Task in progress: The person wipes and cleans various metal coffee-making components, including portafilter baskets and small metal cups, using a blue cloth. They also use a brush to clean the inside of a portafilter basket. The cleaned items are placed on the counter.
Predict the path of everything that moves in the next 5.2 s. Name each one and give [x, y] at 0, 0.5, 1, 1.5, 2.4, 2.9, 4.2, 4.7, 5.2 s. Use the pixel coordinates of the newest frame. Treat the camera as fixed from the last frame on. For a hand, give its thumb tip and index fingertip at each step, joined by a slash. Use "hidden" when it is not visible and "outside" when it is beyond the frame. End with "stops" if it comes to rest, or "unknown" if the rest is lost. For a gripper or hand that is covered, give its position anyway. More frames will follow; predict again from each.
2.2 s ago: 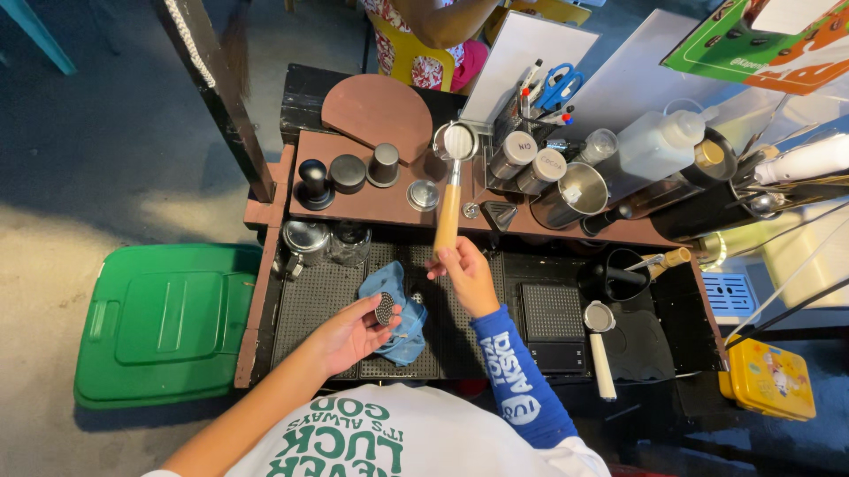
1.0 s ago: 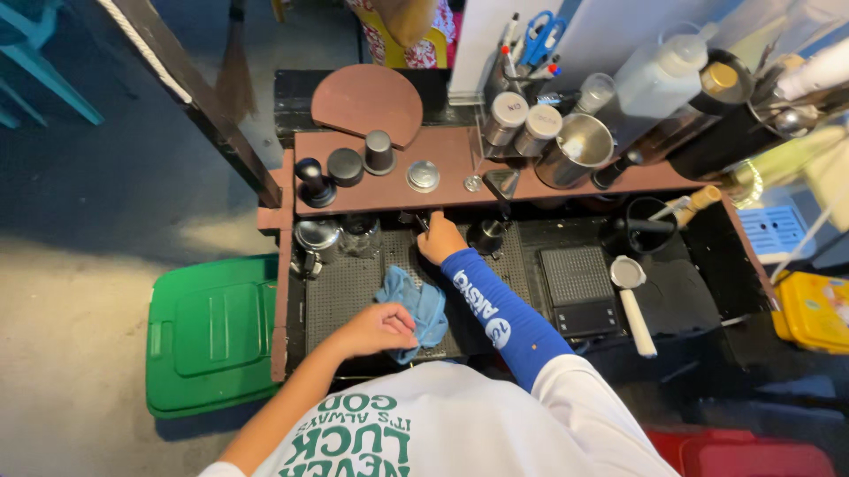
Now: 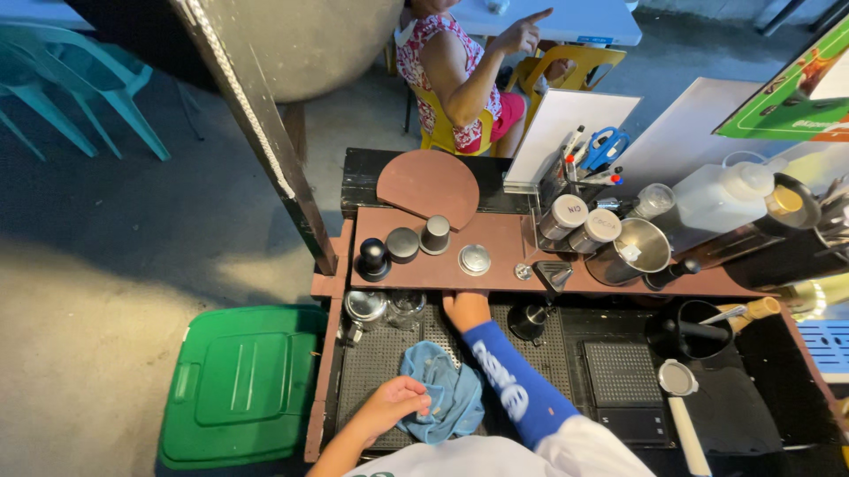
perforated metal puck screen: hidden hidden hidden hidden [440, 339] [441, 318] [444, 328] [447, 317] [506, 265]
black triangular puck screen stand: [553, 276] [553, 276] [546, 276] [539, 290] [476, 276] stops
left hand: [425, 399]/[425, 395] [450, 375]/[446, 357] [455, 356]/[449, 333] [456, 360]/[450, 333] [452, 354]/[445, 331] [430, 303]/[442, 310] [440, 318]/[446, 322] [436, 316]/[447, 309] [447, 333]/[450, 294]
right hand: [448, 284]/[451, 274] [541, 314]/[565, 299] [539, 292]/[567, 262] [532, 305]/[559, 277] [467, 294]/[496, 262] [463, 307]/[481, 287] [481, 261]/[479, 251] [458, 326]/[462, 318] [517, 276]/[519, 271]

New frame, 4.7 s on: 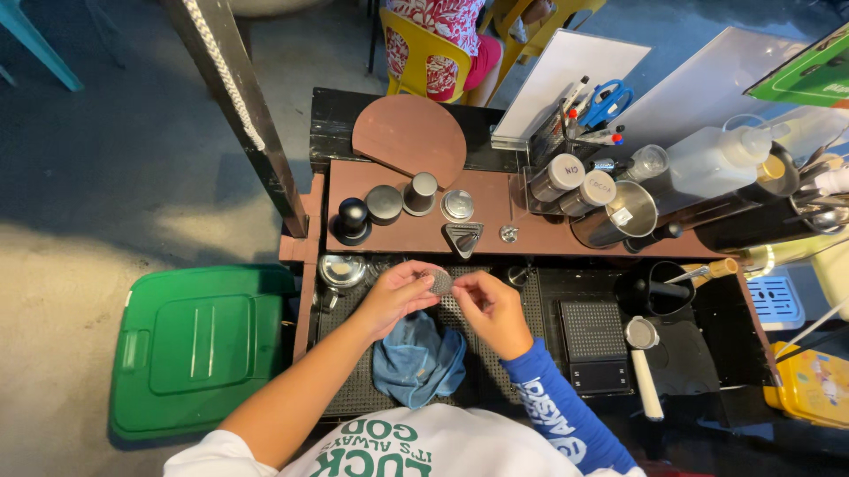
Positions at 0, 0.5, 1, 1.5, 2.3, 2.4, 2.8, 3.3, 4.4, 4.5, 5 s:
perforated metal puck screen: [440, 282] [507, 229] [472, 231] [468, 230] [469, 229] [469, 229] [476, 228] hidden hidden hidden hidden
white-handled portafilter: [645, 366] [645, 366] [645, 366] [645, 366] [645, 366] [645, 366] [645, 366] [645, 366] [626, 333] [582, 332] [559, 310]
fine mesh puck screen: [641, 333] [641, 333] [641, 333] [641, 333] [641, 333] [641, 333] [641, 333] [641, 333] hidden hidden [436, 316]
left hand: [427, 281]/[437, 273] [441, 300]/[442, 258] [448, 323]/[454, 269] [448, 321]/[456, 271] [448, 320]/[456, 270] [447, 320]/[456, 271] [445, 317]/[456, 272] [443, 311]/[451, 289] [512, 287]/[527, 297] [524, 277]/[548, 283] [447, 281]/[476, 279]
right hand: [454, 293]/[457, 285] [519, 241]/[521, 236] [489, 237]/[491, 231] [484, 238]/[486, 230] [483, 236]/[486, 229] [483, 235]/[487, 228] [494, 240]/[501, 235] [491, 303]/[494, 298] [611, 354]/[636, 352] [584, 357]/[608, 342] [557, 343]/[556, 330]

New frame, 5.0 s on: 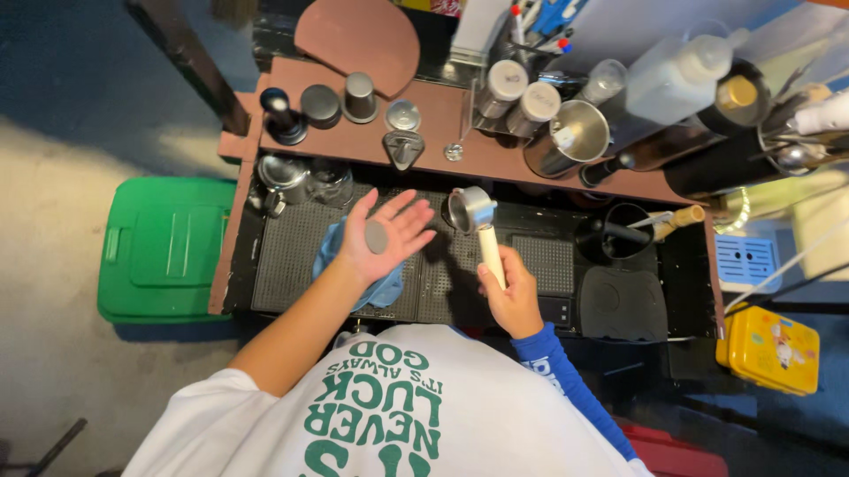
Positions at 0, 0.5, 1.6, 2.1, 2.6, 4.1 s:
white-handled portafilter: [484, 236] [420, 245] [348, 242] stops
fine mesh puck screen: [375, 237] [311, 260] hidden hidden hidden hidden
blue cloth: [358, 272] [358, 272] [359, 259] [355, 265] [377, 246] [359, 270]
left hand: [372, 195]/[405, 198] [294, 225]/[313, 233] [328, 203]/[361, 209] [341, 220]/[366, 215] [322, 243]/[323, 226] [349, 242]/[346, 238]
right hand: [481, 270]/[484, 259] [427, 262]/[444, 262] [353, 260]/[362, 231] [361, 251]/[362, 252] [424, 232]/[428, 226] [367, 257]/[362, 247]

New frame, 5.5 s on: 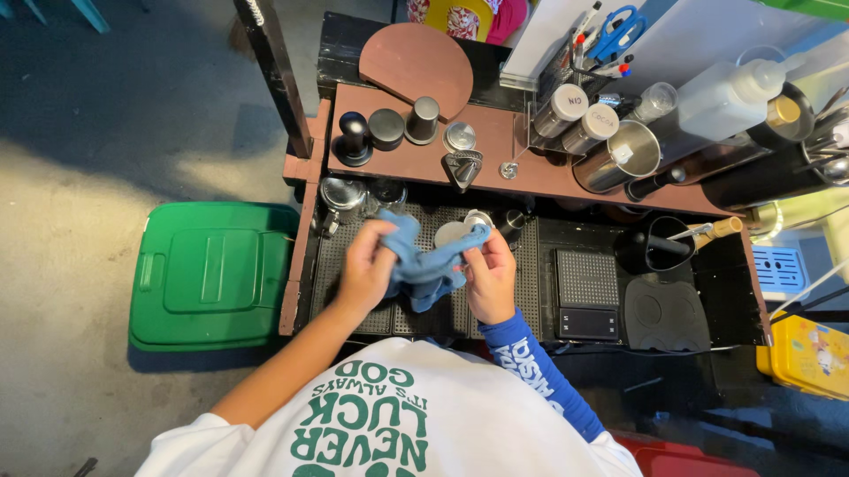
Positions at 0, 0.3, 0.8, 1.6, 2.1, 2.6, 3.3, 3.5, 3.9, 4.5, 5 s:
fine mesh puck screen: [452, 236] [436, 245] [424, 242] [408, 238] [406, 224] [473, 196] [501, 143] [497, 145] [482, 153] [474, 152] [474, 152]
blue cloth: [426, 265] [428, 271] [423, 279] [414, 283] [407, 288] [425, 280] stops
left hand: [394, 243]/[396, 232] [418, 255]/[416, 246] [425, 260]/[419, 260] [398, 244]/[394, 238] [403, 236]/[397, 232] [457, 203]/[452, 185] [468, 190]/[447, 148] stops
right hand: [467, 244]/[467, 230] [454, 249]/[451, 238] [434, 266]/[428, 259] [446, 261]/[440, 247] [436, 271]/[438, 265] [494, 202]/[495, 191] [519, 147]/[523, 139] [518, 153]/[521, 143] [500, 167]/[503, 153] [489, 165]/[490, 152] [489, 165]/[489, 154]

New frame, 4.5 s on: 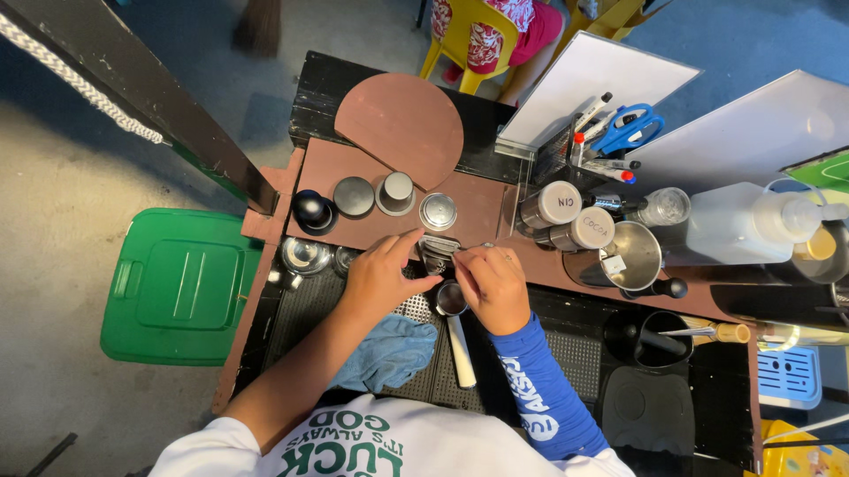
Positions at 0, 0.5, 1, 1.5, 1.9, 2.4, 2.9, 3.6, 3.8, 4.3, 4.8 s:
black triangular puck screen stand: [436, 253] [437, 254] [437, 254] [436, 255] [436, 254] [436, 253] [433, 256] [456, 263] [490, 268] [533, 270] [469, 267]
small round metal fitting: [488, 245] [488, 245] [488, 245] [488, 245] [488, 245] [488, 245] [488, 245] [505, 272] [536, 315] [552, 355] hidden
left hand: [437, 279]/[419, 230] [437, 280]/[419, 231] [438, 280]/[419, 231] [438, 282]/[419, 231] [438, 281]/[419, 231] [438, 279]/[420, 229] [440, 281]/[417, 233] [459, 289]/[439, 239] [494, 294]/[474, 243] [534, 295]/[516, 245] [475, 293]/[450, 241]
right hand: [458, 267]/[460, 256] [458, 268]/[458, 259] [460, 266]/[461, 258] [462, 266]/[463, 257] [459, 265]/[461, 256] [460, 266]/[461, 255] [485, 282]/[486, 268] [516, 279]/[522, 282] [547, 321]/[552, 325] [569, 367]/[573, 368] [518, 272]/[534, 249]

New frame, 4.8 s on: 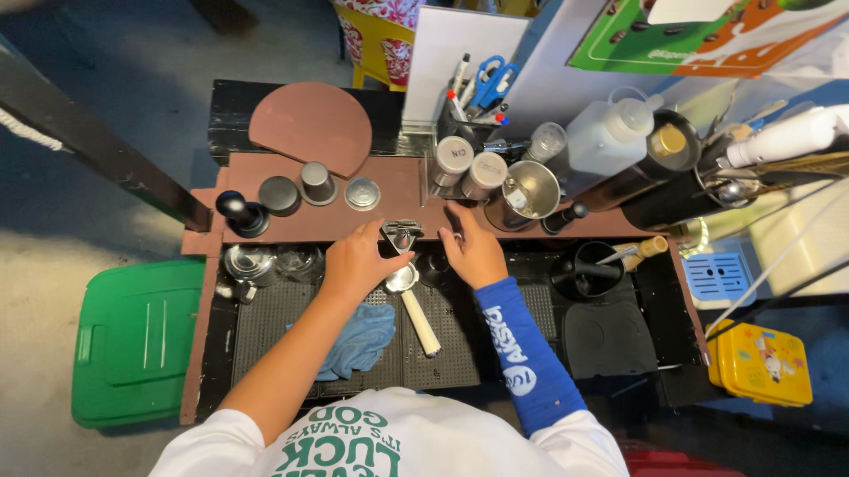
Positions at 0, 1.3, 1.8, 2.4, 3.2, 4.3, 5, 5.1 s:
black triangular puck screen stand: [401, 236] [409, 238] [414, 234] [417, 233] [416, 232] [462, 210] stops
black dosing ring: hidden [464, 214] [464, 214] [464, 214] [464, 214] [499, 331] [433, 238] [411, 225]
left hand: [410, 257]/[380, 217] [417, 260]/[391, 219] [421, 257]/[394, 215] [424, 258]/[397, 213] [423, 262]/[392, 211] [461, 236]/[439, 222] [402, 238]/[392, 235] [385, 238]/[378, 237]
right hand: [447, 233]/[455, 209] [431, 236]/[437, 235] [474, 239]/[451, 229] [479, 397]/[475, 390] [516, 343]/[505, 356] [494, 352]/[499, 340] [431, 264]/[432, 253] [414, 248]/[414, 237]

